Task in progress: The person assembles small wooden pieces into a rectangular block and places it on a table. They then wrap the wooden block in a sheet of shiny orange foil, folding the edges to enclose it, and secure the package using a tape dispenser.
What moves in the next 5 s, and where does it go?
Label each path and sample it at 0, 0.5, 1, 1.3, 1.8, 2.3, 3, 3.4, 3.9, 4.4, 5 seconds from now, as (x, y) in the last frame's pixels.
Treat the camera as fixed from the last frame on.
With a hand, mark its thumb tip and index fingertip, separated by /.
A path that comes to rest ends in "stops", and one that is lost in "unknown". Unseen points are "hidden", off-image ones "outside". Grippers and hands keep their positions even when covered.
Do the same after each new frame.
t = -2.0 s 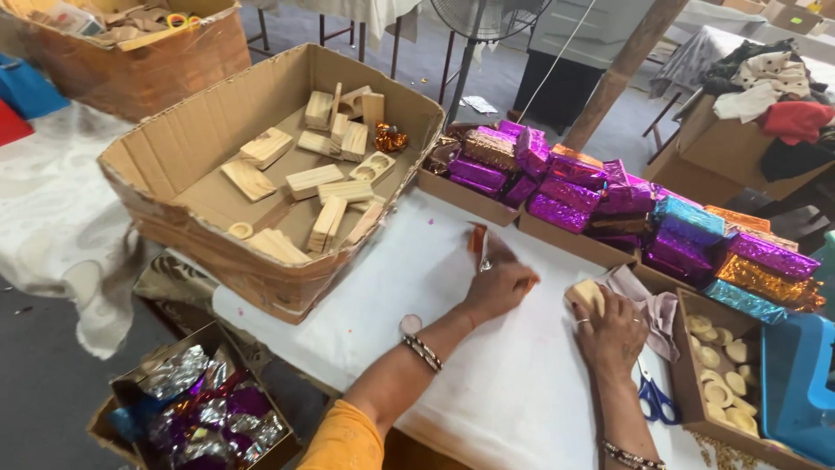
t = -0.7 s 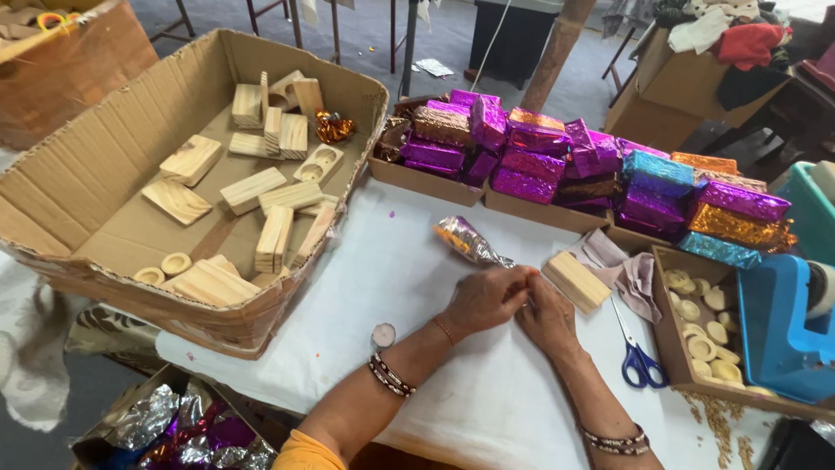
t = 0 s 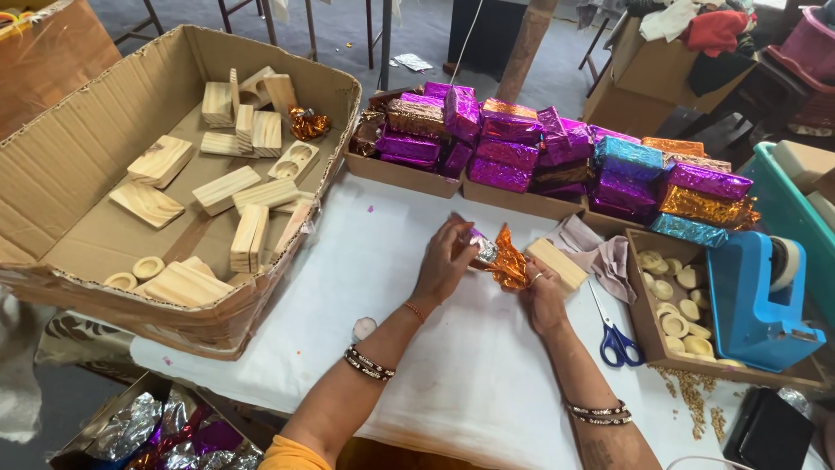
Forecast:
orange and silver foil sheet: (498, 256) (499, 253) (496, 241) (501, 234) (498, 243) (471, 267) (476, 262) (477, 263) (485, 284) (477, 284) (479, 277)
rectangular wooden block: (557, 264) (557, 264) (557, 264) (557, 264) (557, 264) (557, 264) (550, 257) (570, 257) (580, 269) stops
left hand: (474, 248)/(469, 227) (476, 258)/(476, 245) (464, 242)/(436, 206) (462, 239)/(437, 210) (442, 228)/(426, 204) (465, 252)/(469, 229) (481, 290)/(475, 255) (479, 292)/(475, 258) (495, 318)/(476, 257) (443, 256)/(424, 221) (493, 296)/(483, 258)
right hand: (530, 260)/(513, 259) (521, 264)/(516, 261) (525, 262)/(517, 259) (541, 254)/(531, 249) (553, 248)/(548, 252) (514, 275)/(529, 266) (549, 275)/(559, 252) (562, 266)/(590, 247) (492, 284)/(496, 260) (509, 276)/(522, 254) (513, 273)/(524, 254)

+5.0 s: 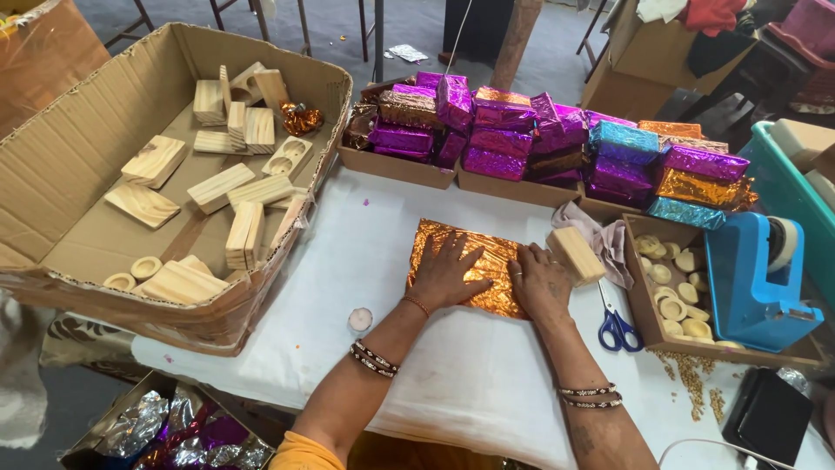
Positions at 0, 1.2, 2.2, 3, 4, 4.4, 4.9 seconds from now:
orange and silver foil sheet: (476, 266) (467, 251) (468, 248) (471, 250) stops
rectangular wooden block: (575, 255) (575, 255) (575, 255) (575, 255) (570, 248) (557, 231) (520, 244)
left hand: (490, 285)/(480, 248) (474, 271)/(454, 233) (495, 301)/(483, 249) (484, 284)/(467, 241) (477, 278)/(480, 264) (477, 279)/(483, 247) (476, 283)/(475, 241)
right hand: (510, 262)/(521, 243) (528, 255)/(535, 239) (489, 269)/(493, 244) (496, 271)/(497, 259) (562, 260)/(586, 245) (549, 245)/(585, 222) (518, 264)/(532, 239)

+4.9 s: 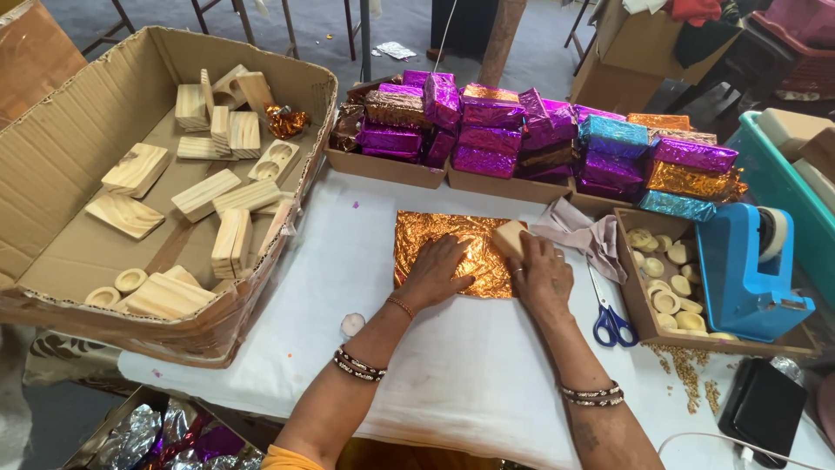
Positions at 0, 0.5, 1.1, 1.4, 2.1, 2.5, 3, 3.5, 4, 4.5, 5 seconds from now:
orange and silver foil sheet: (466, 253) (464, 251) (460, 240) (462, 240) (480, 225) (467, 231) (466, 228) (491, 252) (482, 255) (471, 253) (465, 272)
rectangular wooden block: (511, 240) (489, 247) (479, 263) (483, 263) (499, 245) (503, 242) (544, 237) (549, 247) stops
left hand: (469, 281)/(466, 239) (472, 281)/(464, 229) (472, 279)/(470, 242) (473, 278)/(470, 244) (472, 289)/(472, 252) (462, 273)/(456, 262) (450, 242)/(443, 240) (453, 237)/(465, 235) (457, 241)/(467, 237) (425, 237)/(416, 208) (473, 288)/(466, 265)
right hand: (511, 260)/(524, 235) (493, 266)/(502, 237) (487, 284)/(485, 248) (486, 280)/(487, 249) (500, 264)/(518, 236) (504, 259)/(519, 237) (536, 258)/(558, 239) (533, 244)/(528, 229) (509, 254)/(502, 256) (511, 255)/(515, 254) (504, 269)/(518, 259)

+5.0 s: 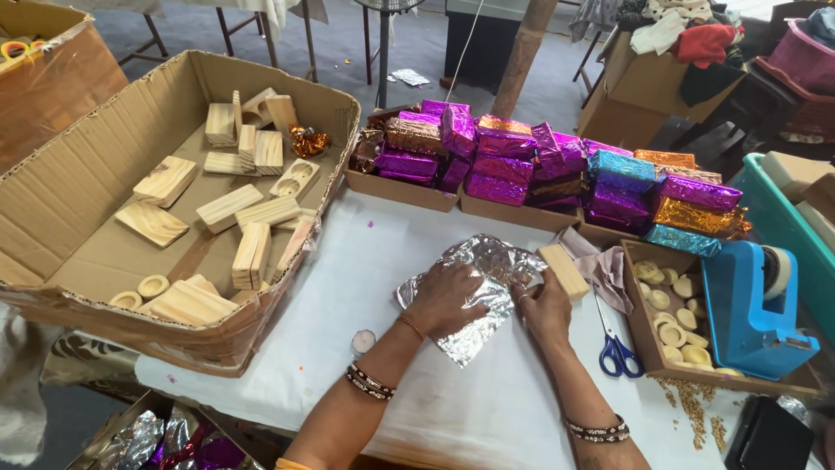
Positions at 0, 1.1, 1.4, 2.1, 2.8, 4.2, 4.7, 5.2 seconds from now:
orange and silver foil sheet: (475, 292) (476, 297) (473, 290) (472, 290) (469, 290) (481, 313) stops
rectangular wooden block: (564, 270) (564, 270) (564, 270) (564, 270) (554, 260) (495, 270) (490, 285) (493, 289)
left hand: (483, 309)/(476, 286) (481, 277)/(486, 258) (473, 273)/(481, 251) (492, 295)/(491, 292) (488, 315)/(492, 294) (511, 343)/(513, 331) (473, 279)/(473, 250) (477, 299)/(481, 268)
right hand: (514, 291)/(528, 282) (482, 305)/(488, 280) (475, 311)/(474, 282) (479, 321)/(466, 308) (548, 275)/(566, 258) (500, 291)/(508, 265) (490, 307)/(492, 275) (500, 308)/(502, 277)

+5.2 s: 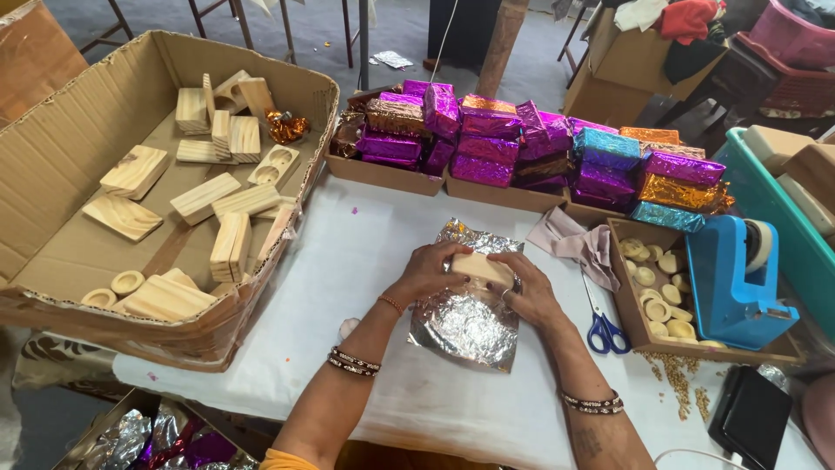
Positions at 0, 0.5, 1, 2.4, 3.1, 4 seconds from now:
rectangular wooden block: (481, 272) (484, 269) (483, 268) (491, 248) (480, 274) (481, 272)
left hand: (466, 283)/(469, 252) (468, 278)/(469, 248) (468, 265)/(465, 249) (465, 285)/(457, 214) (467, 288)/(465, 223) (473, 289)/(470, 239)
right hand: (489, 291)/(490, 260) (491, 280)/(493, 258) (492, 280)/(497, 257) (498, 264)/(514, 242) (499, 267)/(506, 265) (480, 288)/(489, 256)

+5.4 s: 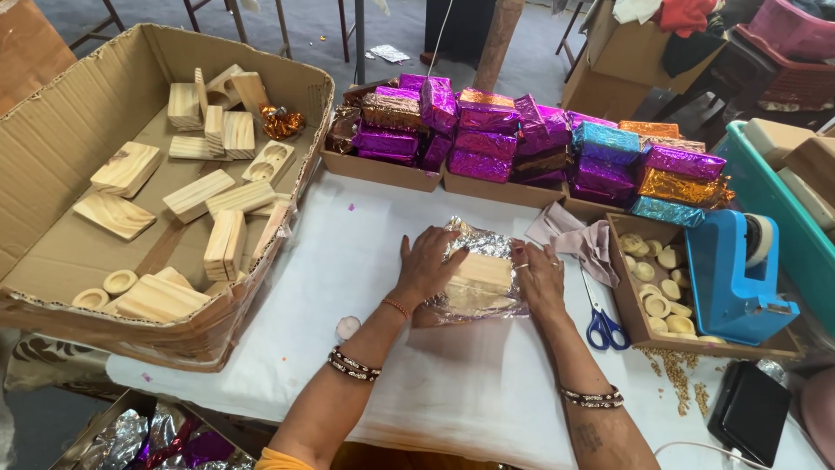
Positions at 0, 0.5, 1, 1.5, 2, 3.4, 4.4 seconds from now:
orange and silver foil sheet: (475, 287) (463, 299) (463, 305) (465, 304) (468, 288) (470, 284) (475, 292)
left hand: (463, 254)/(456, 235) (455, 252)/(441, 215) (451, 254)/(454, 210) (463, 264)/(459, 252) (469, 286)/(462, 220) (471, 278)/(461, 258) (469, 277)/(462, 266)
right hand: (515, 249)/(517, 237) (500, 263)/(501, 256) (498, 270)/(494, 267) (491, 272)/(496, 259) (497, 270)/(494, 258) (487, 281)/(494, 261) (489, 281)/(489, 246)

